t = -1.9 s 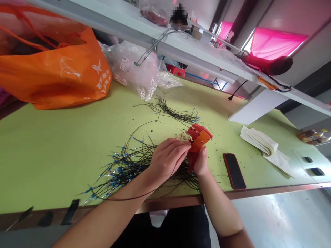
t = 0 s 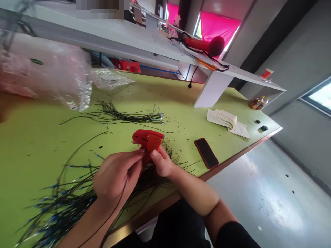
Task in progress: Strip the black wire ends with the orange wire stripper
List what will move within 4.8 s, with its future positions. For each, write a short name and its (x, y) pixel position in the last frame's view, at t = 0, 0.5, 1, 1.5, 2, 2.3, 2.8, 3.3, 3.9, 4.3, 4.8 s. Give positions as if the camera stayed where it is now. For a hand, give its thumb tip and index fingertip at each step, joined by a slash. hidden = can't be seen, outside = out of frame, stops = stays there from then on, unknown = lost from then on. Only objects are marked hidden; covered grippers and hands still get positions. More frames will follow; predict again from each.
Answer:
orange and red wire stripper: (150, 145) (155, 145) (159, 142) (158, 144) (157, 144) (157, 144) (164, 138) (194, 125) (197, 125) (194, 125) (192, 123)
black wire with blue tip: (108, 219) (87, 239) (85, 244) (84, 243) (83, 243) (82, 243) (78, 244) (106, 199) hidden hidden hidden
curved black wire: (70, 158) (70, 158) (70, 158) (70, 158) (70, 158) (70, 158) (70, 158) (70, 158) (70, 158) (70, 158) (83, 144)
left hand: (140, 156)/(145, 153) (141, 160)/(147, 157) (145, 162)/(148, 160) (144, 163)/(146, 160) (142, 163)/(146, 160) (142, 163)/(146, 161) (140, 162)/(143, 161) (168, 151)/(164, 153) (164, 194)/(164, 194) (122, 205)/(118, 186) (78, 187)/(69, 184)
right hand: (152, 152)/(137, 147) (159, 149)/(138, 146) (163, 145)/(143, 140) (161, 148)/(141, 143) (159, 149)/(140, 144) (158, 149)/(141, 145) (172, 139)/(147, 134) (206, 121)/(183, 114) (210, 119)/(190, 114) (207, 119)/(186, 116) (204, 117)/(185, 116)

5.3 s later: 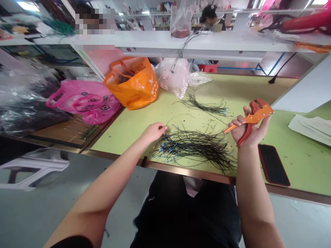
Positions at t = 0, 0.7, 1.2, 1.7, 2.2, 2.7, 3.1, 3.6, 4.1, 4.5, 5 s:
orange and red wire stripper: (253, 118) (252, 118) (257, 118) (267, 119) (252, 117) (233, 123) (229, 124) (234, 123) (223, 123) (222, 123) (213, 128)
black wire with blue tip: hidden hidden hidden hidden (201, 106) (193, 120) (188, 123) (192, 124) (185, 126) (186, 134) (178, 132)
left hand: (167, 127)/(164, 131) (188, 143)/(185, 139) (204, 118)/(205, 119) (209, 113)/(210, 115) (196, 108)/(198, 108) (178, 122)/(181, 122) (179, 131)/(184, 130) (214, 125)/(213, 127) (206, 127)/(207, 126) (205, 123)/(203, 124) (202, 119)/(198, 120)
right hand: (272, 113)/(247, 109) (271, 113)/(246, 109) (275, 114)/(252, 109) (285, 116)/(260, 109) (249, 115)/(246, 112) (225, 126)/(223, 121) (218, 128)/(217, 129) (224, 127)/(222, 129) (214, 128)/(212, 129) (213, 128)/(212, 130) (211, 132)/(205, 136)

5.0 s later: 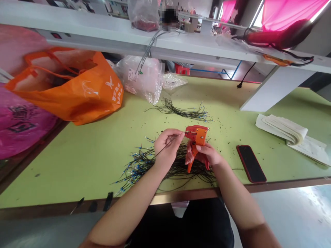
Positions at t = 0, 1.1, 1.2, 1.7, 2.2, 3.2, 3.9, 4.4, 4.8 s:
orange and red wire stripper: (198, 141) (197, 142) (197, 141) (197, 142) (197, 141) (235, 129) (203, 139) (200, 139) (199, 139)
black wire with blue tip: (157, 154) (144, 148) (144, 148) (143, 148) (144, 145) hidden (157, 178) (161, 179) (162, 179)
right hand: (197, 147)/(190, 151) (199, 143)/(188, 148) (199, 143)/(188, 148) (199, 145)/(189, 149) (198, 146)/(189, 148) (246, 126)/(223, 127) (210, 143)/(191, 142) (208, 142)/(188, 142) (208, 142)/(189, 137)

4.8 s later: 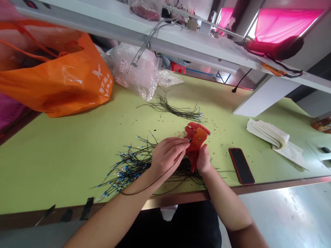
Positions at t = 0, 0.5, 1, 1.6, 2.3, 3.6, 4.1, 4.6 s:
orange and red wire stripper: (196, 141) (199, 141) (199, 142) (207, 138) (244, 133) (218, 128) (214, 132) (213, 131)
black wire with blue tip: (155, 183) (156, 185) (156, 186) (152, 184) (169, 171) hidden hidden hidden
black wire with blue tip: hidden hidden hidden hidden hidden (183, 80) (173, 133) (176, 137)
left hand: (184, 147)/(191, 145) (187, 151)/(194, 150) (189, 153)/(195, 151) (186, 149)/(189, 150) (205, 153)/(207, 160) (184, 89)/(184, 90) (185, 129)/(184, 133) (188, 129)/(189, 131)
right hand: (205, 144)/(185, 137) (203, 145)/(186, 138) (200, 146)/(187, 141) (214, 141)/(195, 135) (258, 131)/(241, 125) (213, 125)/(215, 119) (211, 130)/(205, 128) (203, 135)/(200, 132)

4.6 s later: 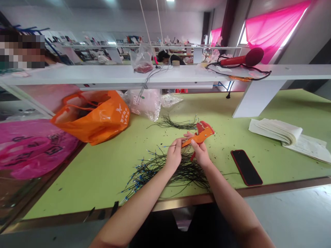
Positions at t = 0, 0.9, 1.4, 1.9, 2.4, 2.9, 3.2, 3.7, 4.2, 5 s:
orange and red wire stripper: (201, 136) (210, 135) (206, 137) (204, 136) (201, 137) (192, 139) (186, 145) stops
black wire with blue tip: (172, 145) (158, 149) (165, 154) (150, 149) (142, 150) (136, 151) (132, 148) (133, 150) (134, 149) (135, 157)
left hand: (180, 138)/(184, 140) (145, 145)/(154, 141) (184, 143)/(184, 140) (179, 140)/(180, 141) (175, 143)/(174, 144) (172, 141)/(172, 142) (167, 139)/(167, 139) (170, 140)/(170, 141) stops
right hand: (192, 140)/(191, 138) (197, 137)/(199, 136) (193, 140)/(195, 139) (190, 142)/(191, 140) (187, 144)/(189, 142) (189, 145)/(185, 148) (187, 150)/(181, 159) (187, 151)/(181, 158) (185, 153)/(179, 160) (183, 151)/(181, 157)

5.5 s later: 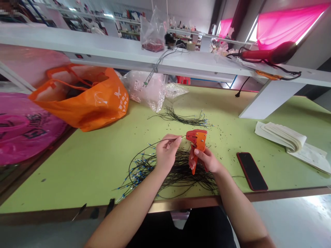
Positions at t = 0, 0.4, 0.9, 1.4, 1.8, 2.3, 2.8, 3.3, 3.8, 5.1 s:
orange and red wire stripper: (198, 144) (213, 136) (199, 143) (197, 142) (198, 142) (201, 142) (202, 143) (201, 144) (201, 144) (242, 135)
black wire with blue tip: (140, 152) (121, 145) (134, 150) (160, 163) (161, 165) (162, 168) (162, 170) (162, 169) (162, 167) hidden
left hand: (181, 137)/(180, 139) (159, 127)/(157, 130) (176, 135)/(176, 135) (186, 144)/(187, 144) (191, 146)/(190, 147) (191, 148)/(192, 149) (193, 150)/(194, 151) (192, 150)/(194, 151) (192, 150)/(193, 151) (158, 168)/(158, 164)
right hand: (195, 150)/(193, 158) (211, 141)/(206, 150) (202, 152)/(190, 155) (197, 150)/(186, 152) (196, 150)/(189, 148) (199, 149)/(191, 146) (200, 148)/(193, 150) (199, 149)/(192, 151) (200, 148)/(193, 159) (250, 134)/(233, 138)

